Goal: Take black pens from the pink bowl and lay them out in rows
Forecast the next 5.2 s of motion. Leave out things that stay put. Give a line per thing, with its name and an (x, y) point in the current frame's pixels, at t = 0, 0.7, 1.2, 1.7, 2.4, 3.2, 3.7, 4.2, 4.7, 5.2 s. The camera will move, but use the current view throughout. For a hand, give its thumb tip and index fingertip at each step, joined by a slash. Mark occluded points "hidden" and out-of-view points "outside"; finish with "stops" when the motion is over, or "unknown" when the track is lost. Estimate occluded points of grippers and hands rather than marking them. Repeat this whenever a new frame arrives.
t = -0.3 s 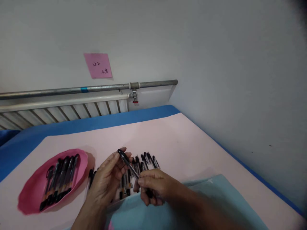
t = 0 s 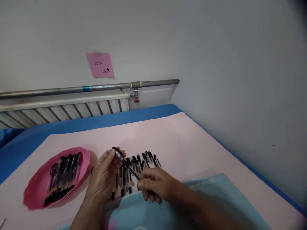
black pen with clear barrel: (134, 172) (139, 177) (138, 171) (137, 168) (137, 168) (137, 169) (137, 170) (137, 171) (134, 177) (163, 159)
clear and black pen cap: (118, 153) (117, 158) (111, 158) (110, 157) (111, 158) (113, 158) (112, 159) (116, 161) (91, 156) (90, 157)
left hand: (114, 149)/(116, 148) (125, 156)/(128, 154) (121, 153)/(123, 151) (120, 152)/(122, 151) (121, 153)/(122, 151) (125, 156)/(125, 154) (124, 155)/(123, 154) (127, 156)/(129, 154) (103, 148)/(104, 149) (101, 149)/(102, 149)
right hand: (139, 184)/(144, 189) (140, 181)/(143, 190) (141, 176)/(142, 181) (141, 174)/(143, 175) (141, 172)/(141, 181) (140, 175)/(143, 180) (140, 174)/(143, 180) (139, 174)/(144, 183) (140, 180)/(143, 189) (166, 160)/(164, 163)

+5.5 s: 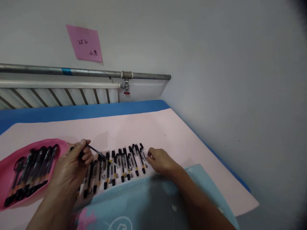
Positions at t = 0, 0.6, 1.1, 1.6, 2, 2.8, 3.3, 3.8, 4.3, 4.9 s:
thin black ink refill: (101, 155) (129, 175) (149, 152) (147, 155) stops
clear and black pen cap: (73, 149) (110, 158) (108, 157) (112, 163) (120, 168) (116, 168) (116, 168) (116, 168) (125, 162) (148, 149)
left hand: (89, 141)/(90, 142) (122, 151)/(122, 154) (119, 149)/(121, 148) (120, 151)/(124, 150) (123, 154)/(129, 152) (123, 154)/(128, 153) (122, 153)/(127, 153) (123, 154)/(128, 153) (132, 156)/(137, 153) (114, 147)/(118, 146)
right hand: (148, 156)/(148, 157) (130, 172)/(127, 173) (150, 152)/(148, 154) (150, 149)/(147, 151) (127, 168)/(122, 167) (156, 160)/(152, 164) (158, 165)/(155, 166) (156, 161)/(155, 166) (128, 177)/(128, 175) (149, 151)/(148, 151)

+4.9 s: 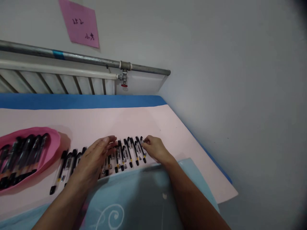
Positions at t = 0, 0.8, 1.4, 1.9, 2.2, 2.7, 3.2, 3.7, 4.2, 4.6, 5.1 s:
black pen with clear barrel: hidden hidden hidden (111, 147) (118, 157) (121, 160) (120, 162) (120, 163) (118, 160) (120, 158) (119, 154)
clear and black pen cap: hidden hidden hidden (100, 129) (107, 139) (89, 149) (88, 148) (87, 149) (86, 147) stops
left hand: (109, 138)/(113, 138) (31, 144)/(31, 143) (35, 146)/(33, 149) (105, 139)/(104, 134) (107, 137)/(110, 135) (101, 137)/(101, 138) (107, 138)/(110, 139) (106, 140)/(111, 141) (105, 137)/(110, 139) (104, 137)/(108, 138) (103, 137)/(106, 136)
right hand: (144, 144)/(143, 144) (145, 137)/(145, 141) (143, 139)/(144, 144) (126, 154)/(122, 159) (122, 166)/(123, 173) (123, 164)/(123, 172) (118, 171)/(126, 171) (122, 168)/(120, 178) (121, 161)/(118, 171) (121, 161)/(119, 170) (121, 159)/(125, 162)

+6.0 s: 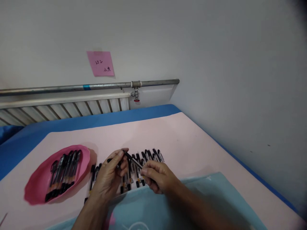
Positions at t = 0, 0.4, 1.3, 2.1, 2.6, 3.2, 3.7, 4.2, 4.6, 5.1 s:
black pen with clear barrel: (138, 165) (154, 164) (165, 160) stops
thin black ink refill: hidden (111, 154) (134, 167) (168, 153) (168, 160) (165, 159) stops
clear and black pen cap: (110, 160) (89, 160) (113, 163) (127, 169) (127, 168) (132, 173) (139, 179) (141, 178) (143, 182) (137, 178)
left hand: (125, 152)/(128, 149) (101, 147)/(101, 146) (123, 154)/(123, 153) (138, 161)/(139, 158) (139, 162)/(140, 160) (139, 163)/(142, 161) (142, 165)/(147, 162) (146, 163)/(151, 161) (149, 167)/(152, 163) (145, 165)/(149, 164)
right hand: (142, 168)/(145, 175) (155, 164)/(154, 169) (169, 159)/(166, 160) (171, 156)/(168, 156) (170, 159)/(167, 160) (169, 156)/(166, 159) (146, 176)/(143, 175) (167, 162)/(163, 163) (157, 172)/(154, 174) (172, 163)/(173, 167)

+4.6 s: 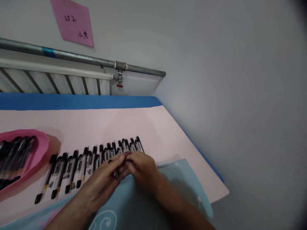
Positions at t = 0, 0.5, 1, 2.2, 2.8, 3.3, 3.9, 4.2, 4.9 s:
black pen with clear barrel: hidden hidden hidden hidden hidden hidden (77, 143) (198, 157) (201, 155)
clear and black pen cap: (114, 171) (110, 167) (110, 166) (145, 145) stops
clear and black pen cap: hidden hidden hidden hidden hidden hidden (91, 133) (208, 156) (180, 150)
left hand: (124, 156)/(128, 151) (120, 153)/(125, 152) (119, 153)/(124, 152) (113, 147)/(119, 146) (83, 135)/(90, 134) outside (54, 132)/(54, 130) (90, 137)/(87, 133) (125, 159)/(123, 156)
right hand: (132, 159)/(128, 162) (148, 151)/(148, 155) (150, 150)/(147, 152) (147, 145)/(144, 146) (147, 144)/(145, 144) (145, 146)/(144, 146) (139, 144)/(135, 147) (151, 140)/(146, 139) (198, 155)/(194, 156)

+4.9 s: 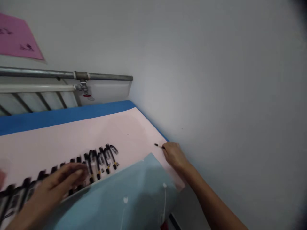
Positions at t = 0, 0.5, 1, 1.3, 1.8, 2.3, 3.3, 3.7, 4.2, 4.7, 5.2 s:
black pen with clear barrel: (164, 148) (102, 130) (100, 136) (103, 137) (106, 135) (83, 141) (61, 147) (62, 147) (61, 147) (62, 147) (72, 154)
clear and black pen cap: (127, 149) (101, 149) (98, 174) (98, 171) (91, 163) (56, 156) (31, 155) (33, 155) (32, 156) (32, 155) (42, 153)
left hand: (80, 171)/(82, 169) (104, 152)/(104, 153) (85, 151)/(90, 147) (101, 167)/(102, 166) (97, 165)/(96, 165) (77, 149)/(79, 145) (53, 144)/(56, 145) (54, 144)/(58, 145) (54, 144)/(57, 144) (53, 144)/(56, 145) (65, 146)/(69, 143)
right hand: (164, 148)/(162, 150) (105, 125)/(109, 118) (105, 136)/(108, 133) (110, 134)/(113, 131) (113, 133)/(117, 130) (99, 140)/(104, 139) (101, 148)/(97, 147) (99, 150)/(96, 148) (102, 143)/(101, 145) (119, 142)/(118, 144) (88, 157)/(84, 164)

